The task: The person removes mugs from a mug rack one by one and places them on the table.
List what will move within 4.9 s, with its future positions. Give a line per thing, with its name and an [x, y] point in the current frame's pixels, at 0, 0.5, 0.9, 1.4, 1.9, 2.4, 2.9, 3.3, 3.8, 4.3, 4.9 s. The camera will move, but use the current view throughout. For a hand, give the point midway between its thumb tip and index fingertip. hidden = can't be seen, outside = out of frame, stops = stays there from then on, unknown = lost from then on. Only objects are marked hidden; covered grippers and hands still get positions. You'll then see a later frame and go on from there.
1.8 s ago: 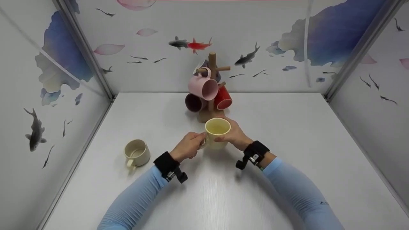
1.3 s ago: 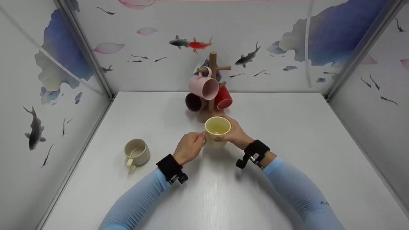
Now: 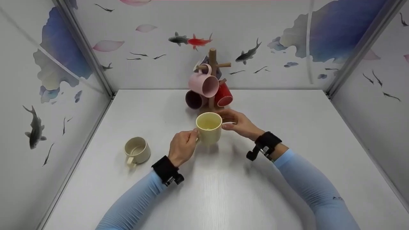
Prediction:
yellow mug: [209, 127] [206, 127] [203, 127] [195, 127] [185, 130] [177, 133] [173, 139] [168, 141] [165, 142] [164, 144] [167, 150]
left hand: [199, 139] [194, 138] [191, 140] [184, 142] [173, 145] [167, 150] [164, 156] [160, 158] [157, 159] [160, 161] [162, 163]
right hand: [221, 121] [230, 119] [239, 123] [248, 124] [253, 125] stops

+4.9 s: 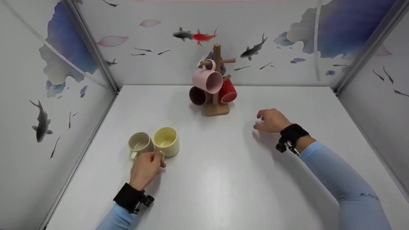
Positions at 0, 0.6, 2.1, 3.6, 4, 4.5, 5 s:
purple mug: [211, 58] [211, 58] [211, 58] [211, 58] [220, 68] stops
left hand: [165, 159] [158, 155] [205, 109] [212, 66] [211, 69] [210, 68] [210, 65]
right hand: [258, 123] [256, 122] [246, 102] [230, 61] [229, 63] [229, 65] [226, 68]

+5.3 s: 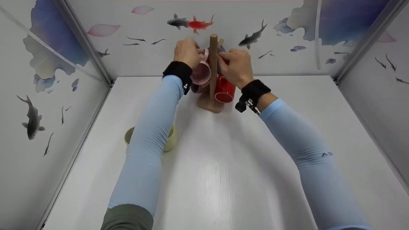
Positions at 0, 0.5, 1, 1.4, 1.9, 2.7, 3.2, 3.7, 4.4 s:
purple mug: [221, 51] [223, 50] [225, 51] [227, 53] [229, 57] [223, 66] stops
red mug: [224, 90] [222, 95] [218, 98] [216, 99] [214, 99] [218, 98] stops
left hand: [205, 54] [202, 50] [199, 48] [201, 47] [202, 47] [195, 73] [211, 110] [220, 134] [227, 161]
right hand: [221, 59] [214, 62] [207, 62] [202, 62] [200, 63] [227, 48] [236, 52] [234, 59] [229, 63]

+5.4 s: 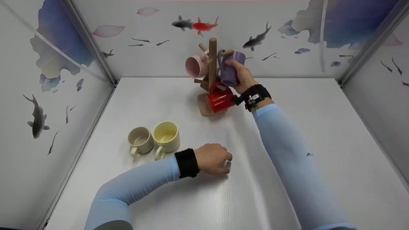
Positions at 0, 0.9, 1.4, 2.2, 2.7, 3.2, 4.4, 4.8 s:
purple mug: [231, 67] [236, 65] [240, 62] [243, 63] [244, 64] [239, 74] [231, 93] [227, 102]
left hand: [232, 166] [233, 165] [232, 165] [235, 161] [233, 155] [235, 149] [218, 106] [218, 109]
right hand: [230, 64] [233, 62] [237, 59] [242, 60] [241, 61] [236, 70] [228, 91] [224, 102]

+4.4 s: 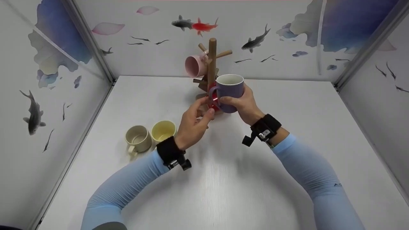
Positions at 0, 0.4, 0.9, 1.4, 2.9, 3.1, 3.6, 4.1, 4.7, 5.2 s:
purple mug: [230, 93] [225, 102] [222, 111] [220, 116] [201, 125] [197, 127] [194, 131] [193, 133] [189, 133] [189, 134]
left hand: [216, 106] [216, 109] [217, 119] [218, 128] [205, 141] [201, 143] [198, 147] [197, 148] [196, 148] [190, 148]
right hand: [227, 91] [223, 102] [220, 113] [218, 119] [217, 127] [221, 125] [227, 122] [229, 121] [229, 121] [232, 117]

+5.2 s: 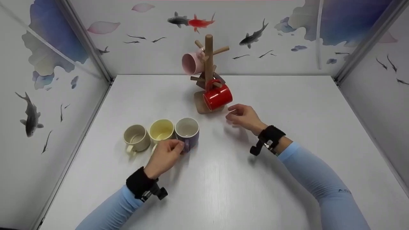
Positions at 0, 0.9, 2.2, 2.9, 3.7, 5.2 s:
red mug: [218, 96] [218, 96] [221, 97] [228, 95] [235, 95] [229, 125]
left hand: [189, 147] [219, 146] [226, 167] [227, 167] [227, 161] [220, 139]
right hand: [230, 114] [233, 100] [229, 93] [232, 89] [236, 88] [226, 122]

